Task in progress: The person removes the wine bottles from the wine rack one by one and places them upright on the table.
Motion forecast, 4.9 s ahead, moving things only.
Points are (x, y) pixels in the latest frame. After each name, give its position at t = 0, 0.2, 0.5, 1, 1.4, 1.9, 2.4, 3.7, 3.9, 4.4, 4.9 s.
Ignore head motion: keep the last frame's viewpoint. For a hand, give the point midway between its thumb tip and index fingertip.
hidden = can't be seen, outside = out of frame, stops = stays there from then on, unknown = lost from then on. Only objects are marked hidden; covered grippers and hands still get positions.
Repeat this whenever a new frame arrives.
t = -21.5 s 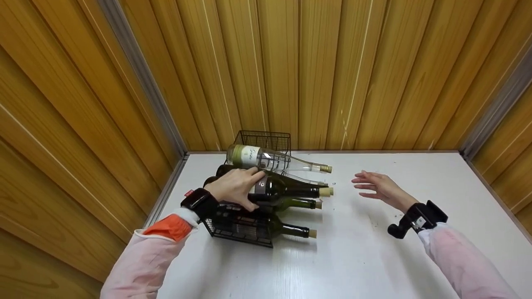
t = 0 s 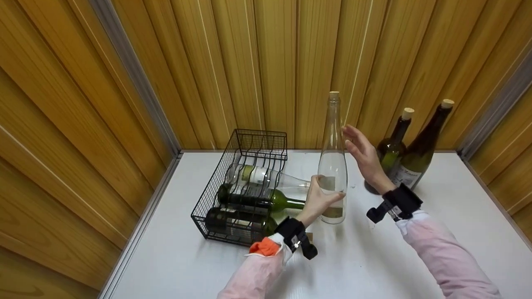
tall clear wine bottle: (332, 167) (336, 173) (339, 177) (340, 181) (340, 181) (346, 182) (377, 183) (423, 176) stops
left hand: (339, 188) (342, 194) (345, 199) (346, 202) (347, 203) (346, 195) (340, 188) (338, 191) (339, 191) (340, 191) (335, 179)
right hand: (352, 138) (350, 131) (341, 132) (339, 137) (339, 140) (347, 143) (385, 146) (444, 142) (445, 141) (445, 139) (463, 128)

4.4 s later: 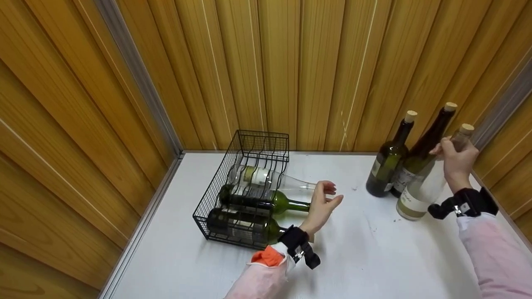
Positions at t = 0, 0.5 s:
left hand: (343, 193) (337, 181)
right hand: (448, 142) (466, 131)

